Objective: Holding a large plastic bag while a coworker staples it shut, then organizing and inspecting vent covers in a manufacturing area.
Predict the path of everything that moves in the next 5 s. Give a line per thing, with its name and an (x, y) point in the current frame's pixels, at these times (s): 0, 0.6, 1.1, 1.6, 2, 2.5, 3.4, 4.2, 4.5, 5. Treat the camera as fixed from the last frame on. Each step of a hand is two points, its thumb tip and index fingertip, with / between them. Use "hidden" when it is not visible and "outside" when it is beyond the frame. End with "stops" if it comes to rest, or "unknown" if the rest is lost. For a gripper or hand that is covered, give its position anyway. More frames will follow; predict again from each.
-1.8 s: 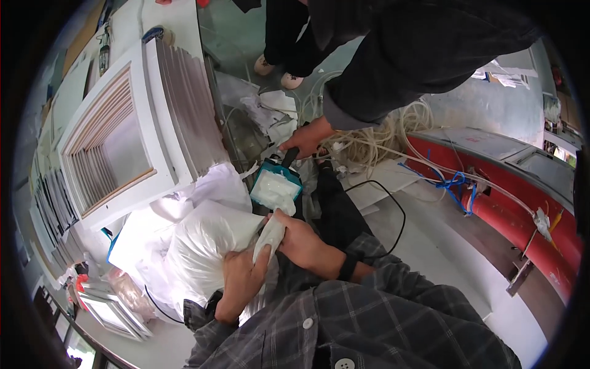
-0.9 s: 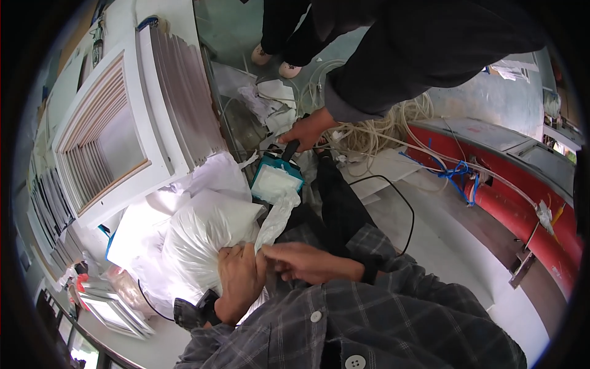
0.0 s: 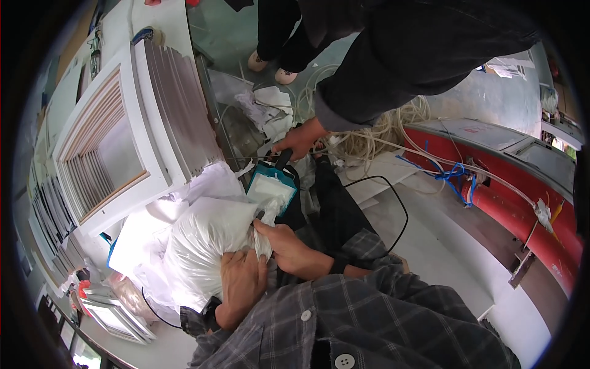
large white plastic bag: (210, 243) (211, 248) (209, 258) (205, 253) (204, 254) (200, 256) (196, 264) (196, 273) (189, 289) (168, 326)
left hand: (264, 258)/(257, 261) (259, 272)/(253, 275) (258, 297)/(248, 301) (246, 287)/(241, 292) (249, 287)/(236, 277) (248, 284)/(234, 278) (241, 286)/(230, 282) (229, 286)/(223, 281) (193, 301)/(207, 308) (119, 355)/(131, 352)
right hand: (256, 220)/(250, 231) (257, 200)/(257, 211) (289, 181)/(290, 197) (284, 192)/(290, 211) (282, 204)/(294, 197) (290, 193)/(300, 183) (305, 180)/(317, 169) (320, 163)/(331, 152) (329, 158)/(339, 151) (324, 149)/(333, 139)

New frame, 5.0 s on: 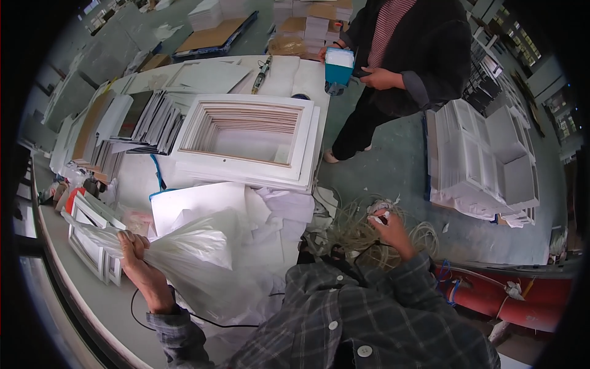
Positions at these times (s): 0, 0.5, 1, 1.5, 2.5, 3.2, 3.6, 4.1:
large white plastic bag: (203, 258) (202, 245) (211, 232) (213, 241) (217, 249) (221, 249) (223, 248) (221, 252)
left hand: (121, 234)/(136, 245) (164, 224)/(176, 230) (178, 216)/(188, 224) (175, 218)/(187, 232) (199, 213)/(198, 208) (207, 218)/(205, 215) (214, 220)/(210, 220) (219, 220)/(214, 226)

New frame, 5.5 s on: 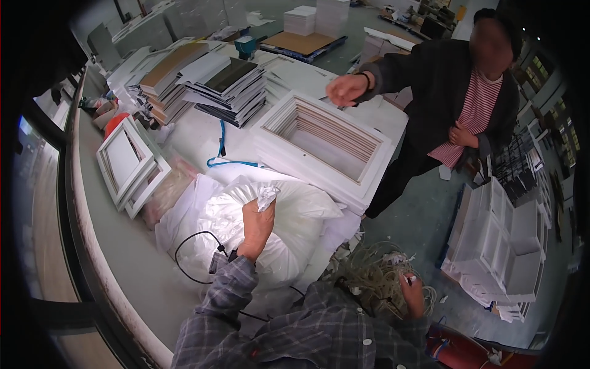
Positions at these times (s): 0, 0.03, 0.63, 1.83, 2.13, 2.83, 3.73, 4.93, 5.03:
large white plastic bag: (275, 227) (275, 227) (274, 227) (278, 223) (279, 217) (266, 212) (272, 222) (267, 236) (268, 236)
left hand: (273, 194)/(273, 202) (273, 195)/(273, 203) (266, 200)/(275, 203) (266, 198)/(272, 199) (266, 197)/(271, 197) (266, 199)/(269, 191) (269, 202)/(268, 195) (273, 212)/(268, 190) (274, 213)/(270, 190)
right hand: (400, 276)/(402, 282) (401, 277)/(402, 282) (401, 277)/(402, 282) (401, 283)/(401, 288) (401, 283)/(401, 288) (400, 287)/(401, 292) (404, 288)/(405, 293) stops

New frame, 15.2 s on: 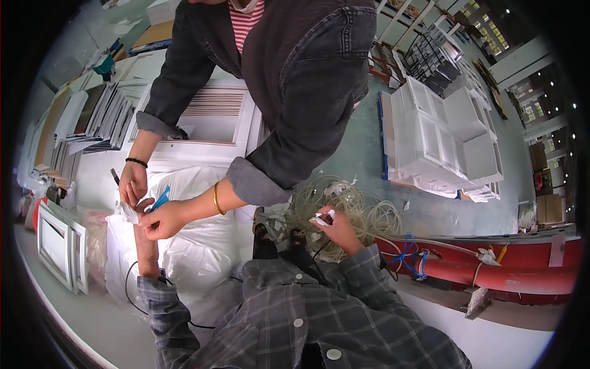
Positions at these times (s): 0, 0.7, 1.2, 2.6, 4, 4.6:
large white plastic bag: (184, 235) (189, 238) (185, 224) (168, 226) (188, 218) (207, 214)
white cloth strip: (244, 220) (244, 220) (244, 220) (245, 198) (302, 171) (350, 156)
left hand: (148, 211)/(149, 200) (150, 215)/(152, 207) (158, 212)/(152, 205) (115, 221)/(112, 218) (141, 202)/(139, 201) (285, 181)/(272, 165)
right hand: (311, 221)/(319, 216) (310, 214)/(317, 209) (294, 210)/(303, 205) (295, 218)/(299, 216) (334, 200)/(334, 202) (361, 196)/(359, 196)

